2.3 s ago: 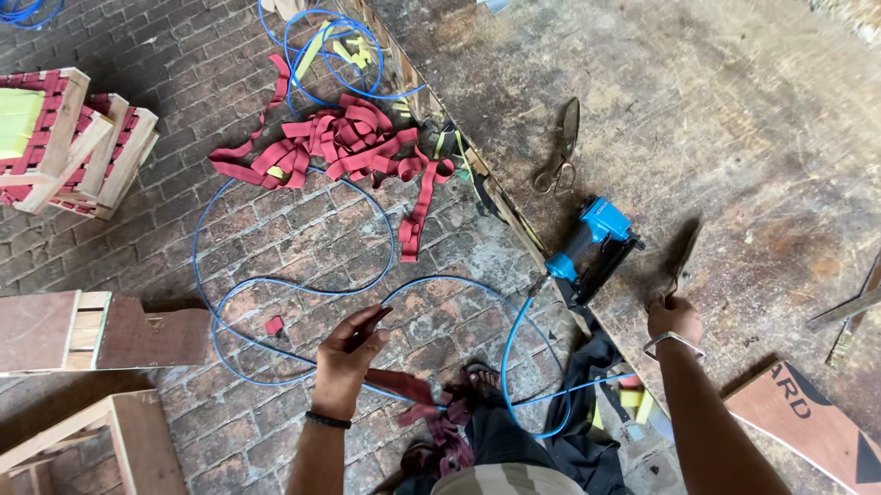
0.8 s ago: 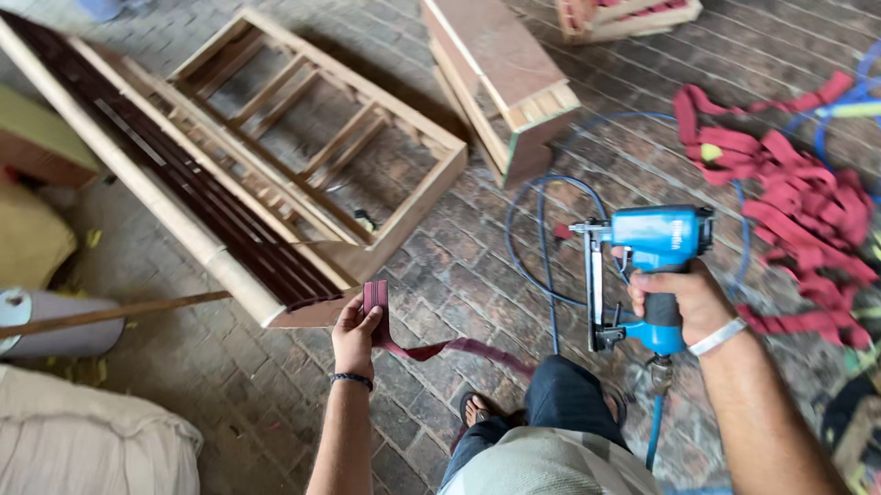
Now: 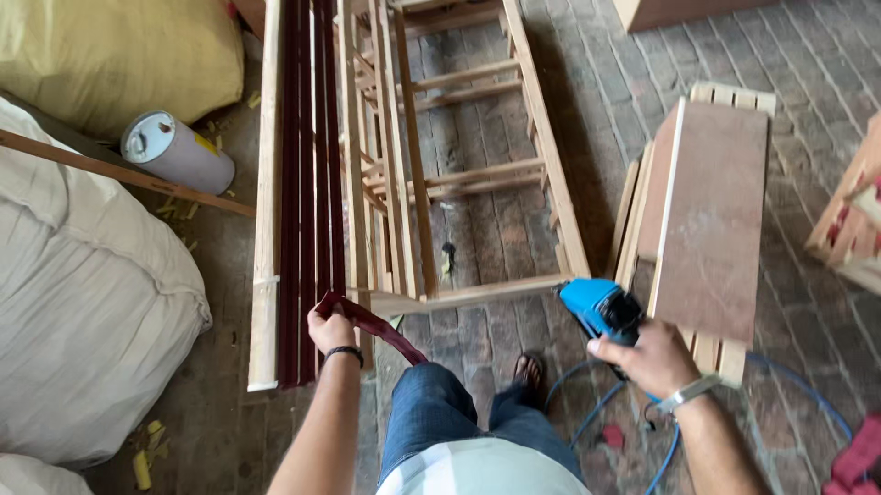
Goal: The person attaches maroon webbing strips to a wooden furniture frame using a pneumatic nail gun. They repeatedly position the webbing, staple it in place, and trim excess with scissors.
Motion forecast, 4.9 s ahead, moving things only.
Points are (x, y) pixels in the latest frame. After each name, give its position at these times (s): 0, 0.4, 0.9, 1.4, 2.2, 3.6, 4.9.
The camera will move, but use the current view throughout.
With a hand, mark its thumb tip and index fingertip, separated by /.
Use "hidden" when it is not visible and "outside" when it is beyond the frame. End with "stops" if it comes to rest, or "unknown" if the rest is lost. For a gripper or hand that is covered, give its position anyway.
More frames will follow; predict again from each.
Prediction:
blue pneumatic staple gun: (603, 313) (595, 242) (525, 104) outside outside outside outside
long maroon webbing strip: (365, 320) (378, 273) (356, 172) (347, 56) outside outside outside
blue air hose: (606, 406) (631, 324) (585, 152) outside outside outside outside
left hand: (337, 306)/(331, 302) (335, 243)/(332, 242) (333, 131)/(330, 131) (334, 30)/(331, 27) outside outside outside
right hand: (597, 352)/(610, 348) (594, 267)/(605, 260) (517, 120)/(529, 126) outside outside outside outside

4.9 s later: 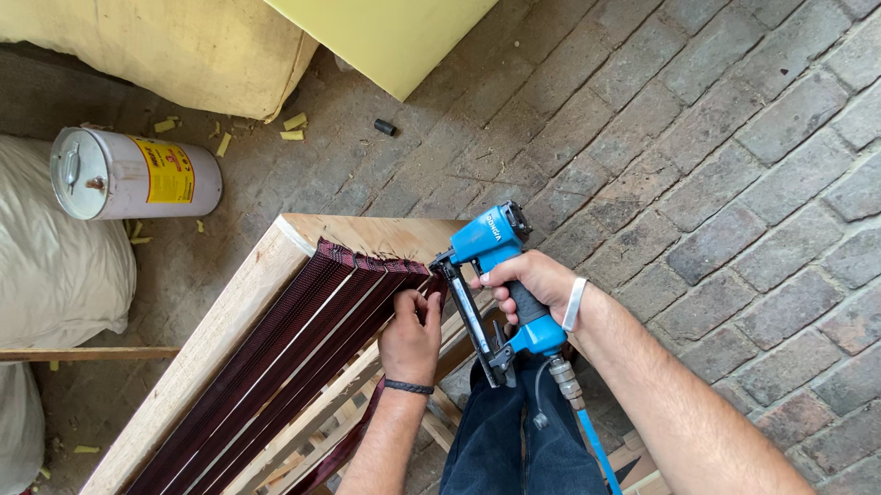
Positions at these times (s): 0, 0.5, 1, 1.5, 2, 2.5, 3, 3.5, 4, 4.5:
blue pneumatic staple gun: (498, 282) (532, 296) (566, 348) outside outside outside outside outside outside outside
long maroon webbing strip: (432, 292) (434, 310) (394, 353) outside outside outside outside outside outside outside
blue air hose: (599, 451) (624, 488) outside outside outside outside outside outside outside outside
left hand: (437, 298)/(419, 302) (451, 339)/(431, 332) (384, 428)/(375, 435) outside outside outside outside outside outside outside
right hand: (488, 278)/(478, 284) (520, 291)/(506, 293) (538, 363)/(543, 358) outside outside outside outside outside outside outside

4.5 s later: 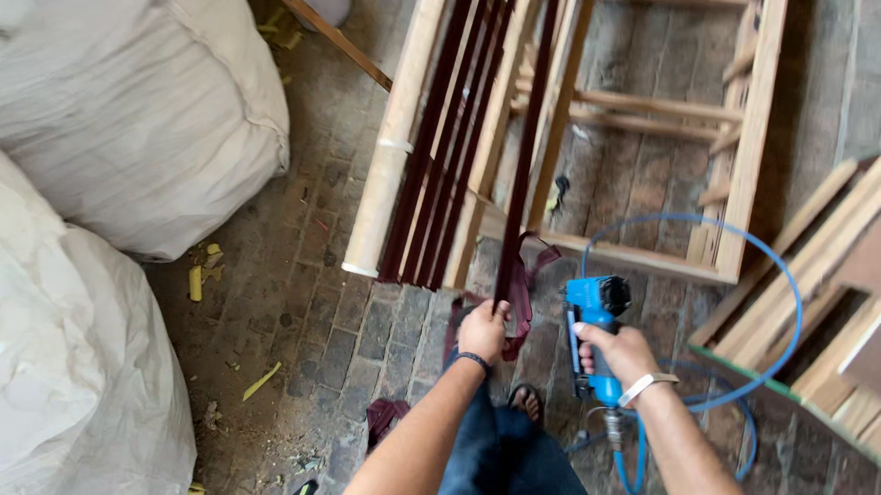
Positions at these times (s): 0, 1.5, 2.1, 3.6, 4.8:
blue pneumatic staple gun: (596, 327) (497, 320) (510, 330) (515, 358) outside
long maroon webbing strip: (507, 275) (471, 291) (473, 287) (471, 284) outside
blue air hose: (771, 261) (608, 387) (619, 402) (619, 406) outside
left hand: (504, 299)/(505, 316) (466, 300)/(458, 306) (476, 286)/(466, 289) (475, 288)/(464, 299) outside
right hand: (581, 325)/(585, 337) (481, 325)/(484, 317) (482, 324)/(484, 319) (488, 355)/(491, 355) outside

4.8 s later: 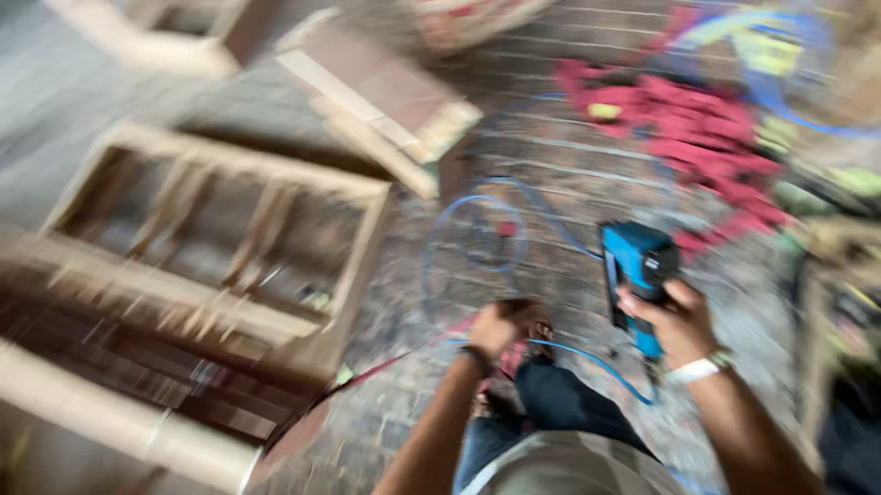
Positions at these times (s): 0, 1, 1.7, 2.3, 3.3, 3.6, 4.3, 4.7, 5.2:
blue pneumatic staple gun: (639, 278) outside stops
large brass-handled scissors: hidden outside outside (560, 233) (375, 319) (372, 322) (365, 328) (373, 312) (418, 291)
long maroon webbing strip: (475, 334) (509, 327) (508, 325) (406, 393) (348, 349) (347, 353) (344, 350) (364, 353) (397, 339)
left hand: (531, 313)/(539, 310) (496, 268)/(503, 272) (456, 297)/(481, 296) (397, 407)/(400, 421) (340, 366)/(341, 369) (340, 367)/(340, 369) (346, 364)/(345, 366) (358, 362)/(360, 366) (382, 345)/(386, 347)
right hand: (627, 302)/(632, 286) outside outside (594, 267)/(600, 279) (402, 299)/(397, 293) (397, 301)/(393, 297) (385, 318)/(380, 313) (395, 302)/(398, 293) (455, 300)/(466, 292)

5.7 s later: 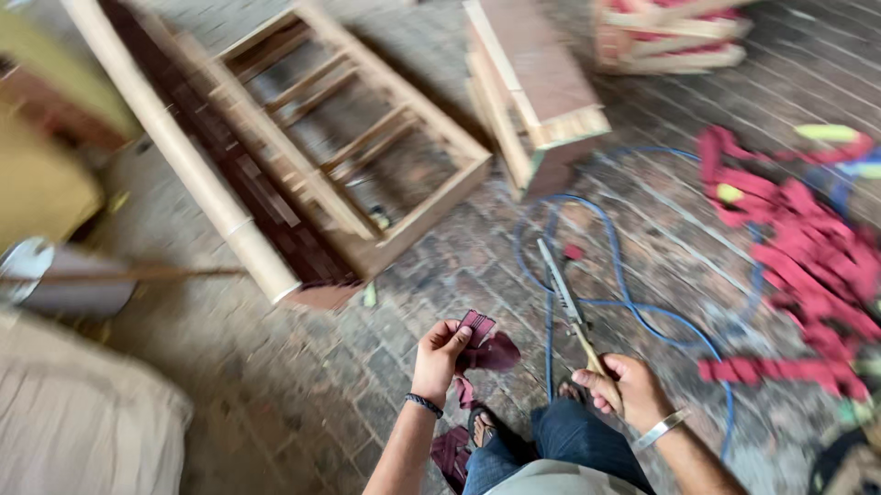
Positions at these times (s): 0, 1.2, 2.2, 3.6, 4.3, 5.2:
blue pneumatic staple gun: outside outside outside outside (675, 320) (546, 131)
large brass-handled scissors: (575, 323) outside outside hidden hidden hidden
long maroon webbing strip: (482, 346) outside outside (650, 482) (478, 357) (445, 198)
blue air hose: (619, 289) (619, 289) (753, 370) (849, 428) (646, 239) (591, 156)
left hand: (465, 330)/(466, 334) (819, 484)/(819, 483) outside (641, 459)/(640, 458) (464, 326)/(464, 330) (429, 184)/(435, 183)
right hand: (576, 374)/(586, 383) outside outside outside (681, 341)/(693, 334) (549, 130)/(552, 129)

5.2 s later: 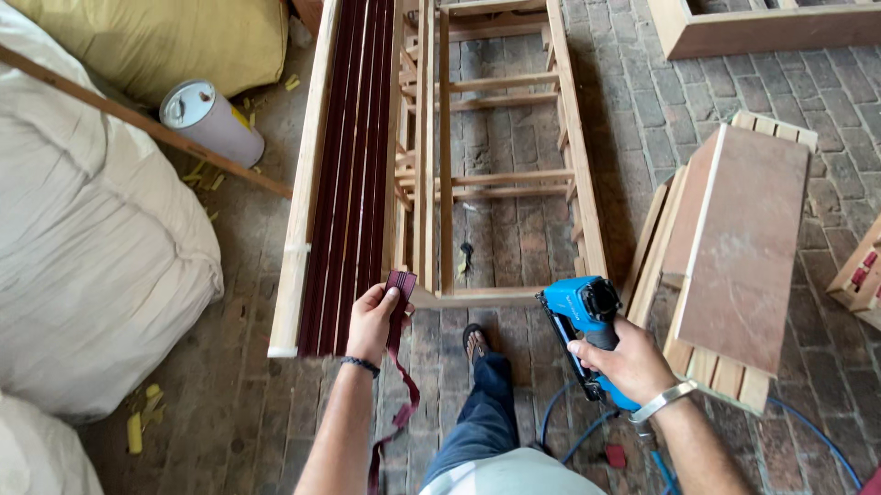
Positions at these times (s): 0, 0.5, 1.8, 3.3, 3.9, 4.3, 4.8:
blue pneumatic staple gun: (585, 327) (561, 178) outside outside outside outside outside
long maroon webbing strip: (399, 316) (409, 195) (438, 15) outside outside outside outside
blue air hose: (592, 426) (620, 315) (597, 85) outside outside outside outside
left hand: (395, 287)/(405, 290) (407, 170)/(414, 177) outside/(437, 2) outside outside outside outside
right hand: (573, 344)/(583, 341) (556, 159)/(558, 172) outside outside outside outside outside

